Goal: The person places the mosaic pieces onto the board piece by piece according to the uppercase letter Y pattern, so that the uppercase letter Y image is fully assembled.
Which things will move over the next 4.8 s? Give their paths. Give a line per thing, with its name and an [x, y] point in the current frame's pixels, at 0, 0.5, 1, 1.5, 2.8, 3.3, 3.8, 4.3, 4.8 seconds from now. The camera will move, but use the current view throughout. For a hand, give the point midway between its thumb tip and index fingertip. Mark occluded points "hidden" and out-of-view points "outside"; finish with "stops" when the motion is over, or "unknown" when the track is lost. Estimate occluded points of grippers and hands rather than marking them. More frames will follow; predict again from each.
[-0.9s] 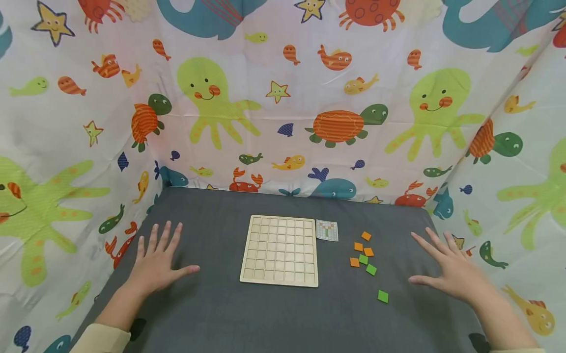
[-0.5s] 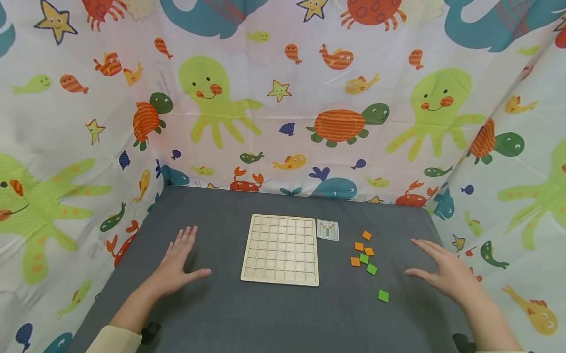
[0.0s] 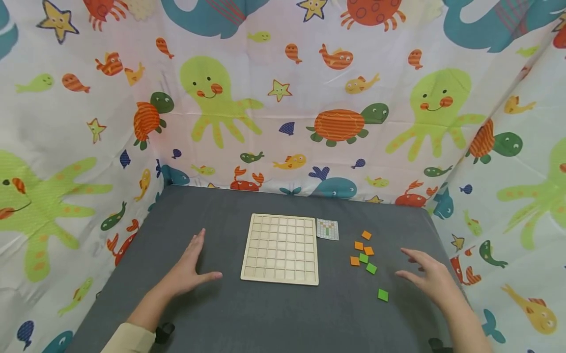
green square mosaic tile: [383, 294] [383, 294] [383, 294] [383, 294] [381, 291] [376, 284] [371, 277] [359, 271] [351, 268]
left hand: [217, 251] [235, 254] [246, 257] [251, 258] unknown
right hand: [398, 261] [391, 269] [383, 277] [380, 285] [380, 292] [375, 286] [370, 278] [358, 271] [350, 269]

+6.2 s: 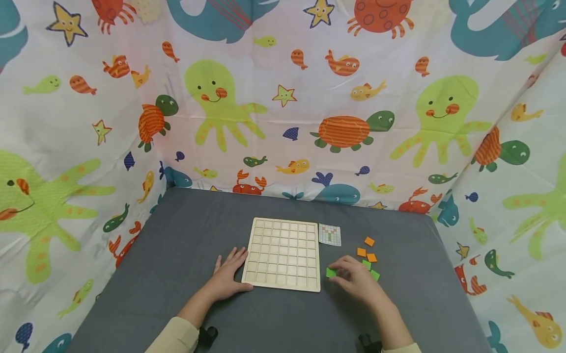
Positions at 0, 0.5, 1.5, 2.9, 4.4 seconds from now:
green square mosaic tile: [331, 273] [322, 272] [305, 267] [282, 268] [282, 269]
right hand: [330, 273] [322, 272] [306, 268] [283, 267] [291, 261]

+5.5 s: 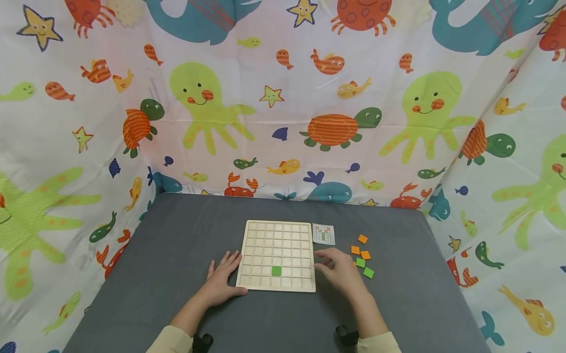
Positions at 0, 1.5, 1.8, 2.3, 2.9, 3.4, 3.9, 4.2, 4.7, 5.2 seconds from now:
green square mosaic tile: [368, 273] [368, 273] [368, 273] [368, 273] [368, 273] [368, 273] [367, 268] [363, 266] [350, 262] [338, 259]
right hand: [317, 259] [355, 261] [362, 261] [372, 266] [368, 271] [369, 272] [367, 268] [362, 265] [349, 261] [338, 258]

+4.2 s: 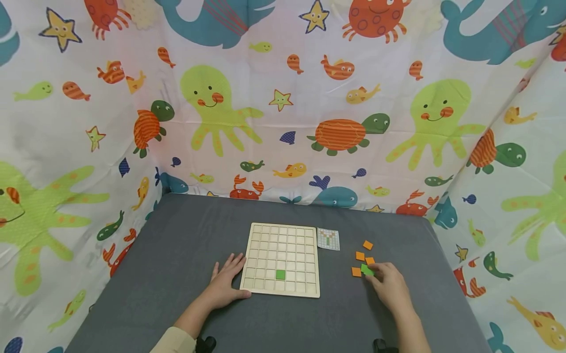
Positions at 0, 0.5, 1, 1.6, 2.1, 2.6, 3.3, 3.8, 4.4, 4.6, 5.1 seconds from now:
green square mosaic tile: [369, 272] [355, 267] [344, 264] [330, 260] [319, 260] [312, 258] [301, 258] [296, 260] [286, 260] [284, 261] [282, 263]
right hand: [367, 271] [354, 266] [343, 263] [329, 260] [319, 260] [311, 258] [301, 257] [296, 259] [286, 259] [283, 261] [282, 262]

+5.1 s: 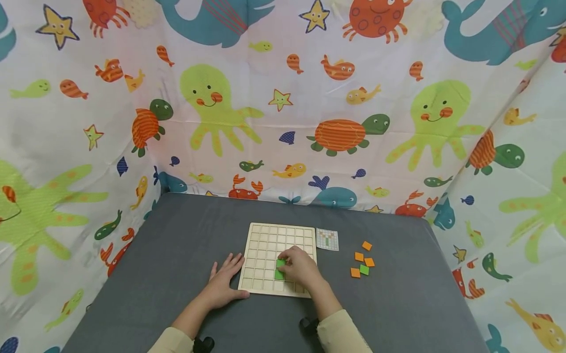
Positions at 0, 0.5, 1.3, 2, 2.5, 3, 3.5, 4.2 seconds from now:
right hand: [280, 263] [280, 264] [287, 258] [307, 255] [322, 255] [336, 257] [347, 259] [363, 263]

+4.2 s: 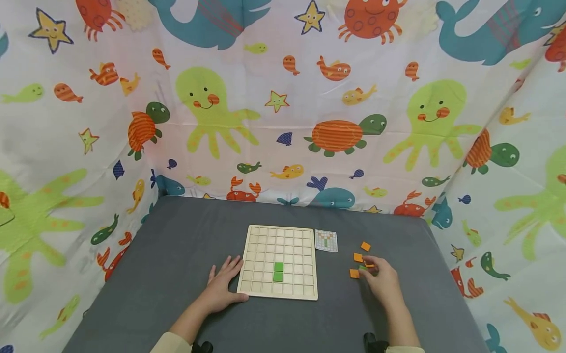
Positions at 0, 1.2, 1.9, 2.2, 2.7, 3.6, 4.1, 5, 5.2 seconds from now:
green square mosaic tile: [363, 269] [363, 271] [354, 261] [345, 260] [333, 257] [315, 254] [309, 252] [298, 250] [294, 251]
right hand: [362, 263] [365, 270] [355, 262] [347, 259] [335, 258] [316, 255] [309, 252] [299, 250] [296, 251]

